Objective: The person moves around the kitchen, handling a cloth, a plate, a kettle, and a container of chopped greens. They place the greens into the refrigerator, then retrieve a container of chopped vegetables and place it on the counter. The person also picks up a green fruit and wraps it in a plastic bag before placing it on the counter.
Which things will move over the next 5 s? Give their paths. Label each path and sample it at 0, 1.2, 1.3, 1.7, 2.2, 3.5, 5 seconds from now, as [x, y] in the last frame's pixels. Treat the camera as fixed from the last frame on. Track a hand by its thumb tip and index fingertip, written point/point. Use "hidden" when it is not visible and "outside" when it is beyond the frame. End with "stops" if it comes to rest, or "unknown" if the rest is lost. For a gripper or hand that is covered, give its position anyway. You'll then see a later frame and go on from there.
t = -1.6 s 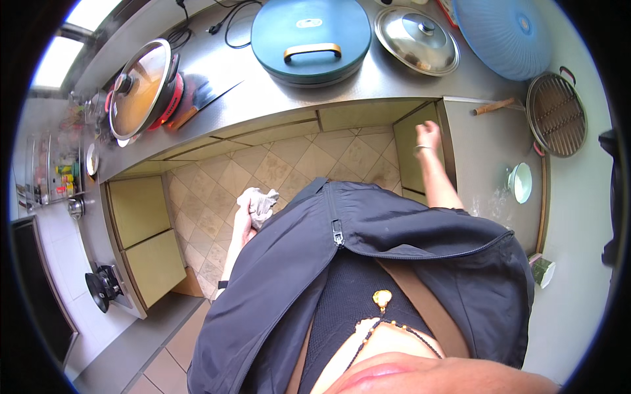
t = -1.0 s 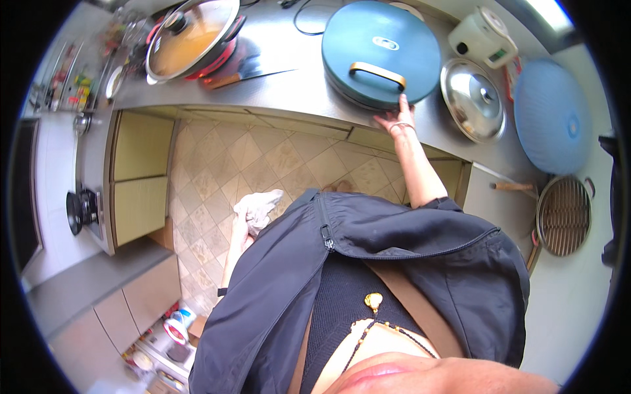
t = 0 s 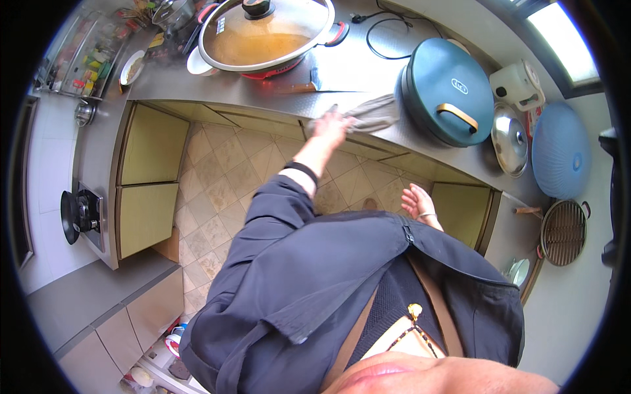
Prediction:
grey dish cloth: [363, 115] [172, 151] [147, 134] [154, 83] [172, 81] [177, 105] [162, 80]
empty white bowl: [200, 62] [200, 62] [200, 62] [200, 62] [215, 57] [184, 81] [213, 55]
left hand: [344, 127]/[350, 119] [143, 150]/[155, 140] [123, 134]/[132, 124] [160, 93]/[153, 86] [178, 97]/[178, 76] [180, 76]/[195, 87] [88, 130]/[89, 131]
right hand: [413, 188]/[410, 186] [225, 131]/[230, 134] [227, 115]/[228, 119] [223, 91]/[228, 97] [226, 79]/[235, 80] [182, 92]/[192, 89] [234, 88]/[247, 92]

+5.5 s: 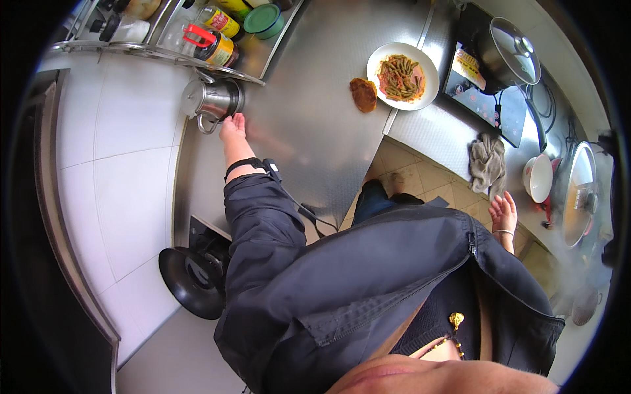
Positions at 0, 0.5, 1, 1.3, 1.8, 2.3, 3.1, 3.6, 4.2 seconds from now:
steel oil kettle: [213, 99] [234, 157] [270, 228] stops
steel kettle lid: [194, 98] [216, 160] [258, 232] [258, 232] [267, 219] [309, 220] [311, 225] [330, 230] [324, 219]
round steel oil strainer: hidden hidden hidden hidden hidden [266, 235] [245, 240] [239, 256] [232, 256]
shallow steel saucer: [234, 99] [253, 150] [287, 210] stops
left hand: [228, 116]/[232, 116] [255, 168]/[255, 162] [321, 224]/[323, 218] [314, 260]/[313, 252] [285, 278]/[284, 268] [281, 252]/[279, 250] [237, 259]/[236, 256] [233, 282]/[232, 276] [227, 282]/[225, 275]
right hand: [504, 198]/[505, 192] [452, 166]/[446, 160] [336, 225]/[331, 216] [287, 236]/[295, 221] [290, 217]/[297, 215] [304, 217]/[301, 208] [310, 225]/[300, 212] [326, 222]/[313, 214] [318, 220]/[306, 209]

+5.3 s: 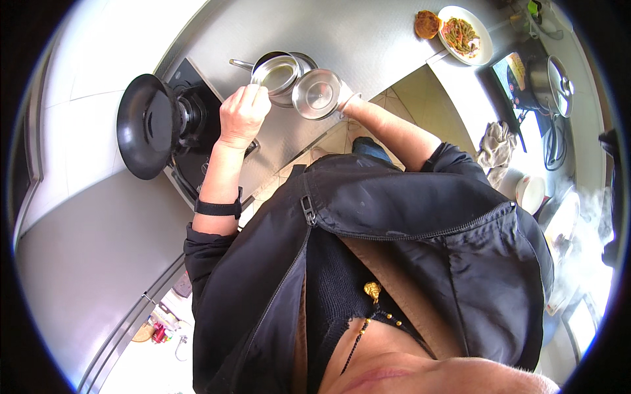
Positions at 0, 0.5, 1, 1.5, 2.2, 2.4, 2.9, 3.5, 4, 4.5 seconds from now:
steel oil kettle: [278, 77] [278, 77] [278, 77] [278, 77] [280, 76] [280, 75] [283, 71] outside outside outside
steel kettle lid: [317, 95] [316, 97] [314, 100] [314, 99] [272, 72] [273, 70] [274, 67] outside outside outside
shallow steel saucer: [304, 71] [304, 71] [304, 71] [304, 71] [304, 71] [304, 71] [304, 76] [302, 4] outside outside
left hand: [262, 96]/[263, 93] [264, 101]/[263, 94] [280, 91]/[269, 49] [273, 86]/[262, 49] [241, 115]/[232, 106] [277, 122]/[270, 119] [278, 97]/[266, 99] [272, 12]/[261, 17] outside outside
right hand: [306, 94]/[304, 86] [308, 103]/[304, 85] [308, 102]/[305, 95] [311, 103]/[306, 93] [302, 87]/[307, 98] [306, 90]/[307, 96] [327, 106]/[322, 81] [416, 119]/[415, 110] [431, 139]/[433, 132] [432, 153]/[433, 147]

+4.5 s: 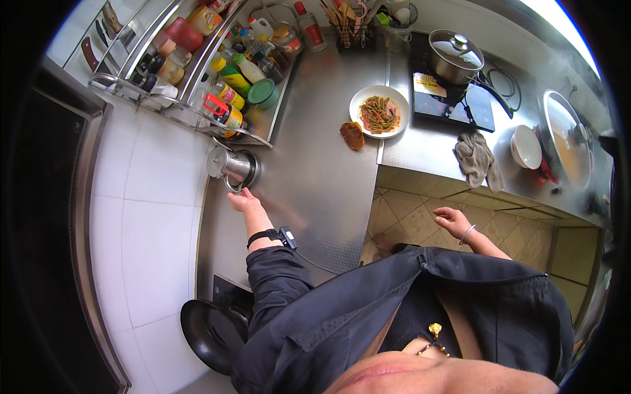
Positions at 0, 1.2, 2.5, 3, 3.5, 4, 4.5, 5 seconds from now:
grey dish cloth: [477, 160] [477, 160] [505, 235] [532, 283] [543, 317] [546, 328] [573, 303] [576, 208]
left hand: [227, 193]/[234, 191] [442, 186]/[437, 174] [500, 220]/[502, 220] [531, 268]/[536, 262] [538, 310]/[542, 307] [545, 325]/[543, 323] [570, 299]/[568, 300] [581, 199]/[575, 200]
right hand: [437, 220]/[435, 213] [489, 237]/[485, 229] [500, 271]/[504, 266] [527, 287]/[528, 281] [533, 312]/[533, 306] [541, 326]/[536, 325] [563, 316]/[561, 312] [566, 306]/[564, 303]

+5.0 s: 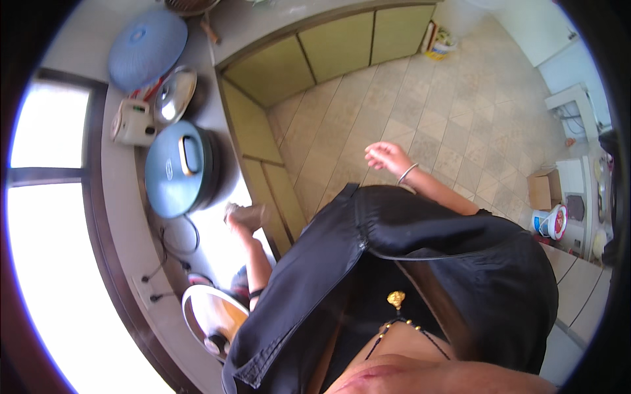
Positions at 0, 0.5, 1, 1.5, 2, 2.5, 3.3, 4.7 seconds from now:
grey dish cloth: [246, 216] [234, 229] [224, 222] hidden hidden hidden hidden hidden
left hand: [230, 213]/[236, 207] [224, 230]/[219, 235] [229, 200]/[217, 204] [285, 83]/[278, 75] outside outside outside unknown
right hand: [371, 149]/[367, 151] [364, 140]/[361, 144] [367, 82]/[364, 87] [404, 49]/[401, 53] [427, 21]/[423, 23] [425, 17]/[422, 20] [417, 16]/[414, 20] unknown

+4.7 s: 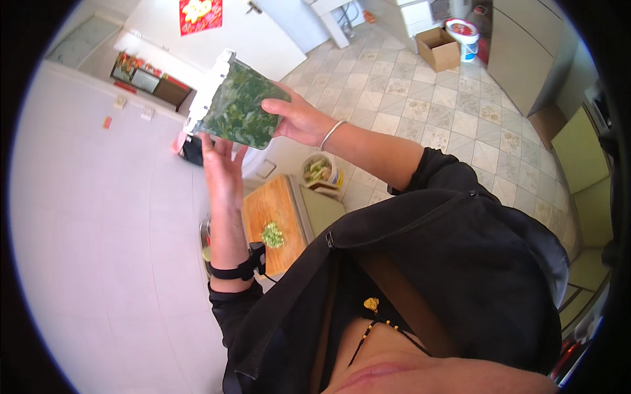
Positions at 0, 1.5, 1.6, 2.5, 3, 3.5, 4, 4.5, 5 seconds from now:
white-lidded container of chopped greens: [238, 102] outside outside outside outside outside outside outside outside
left hand: [204, 145]/[209, 130] outside outside outside outside outside outside outside outside
right hand: [264, 106]/[254, 88] [390, 1]/outside outside outside outside outside unknown

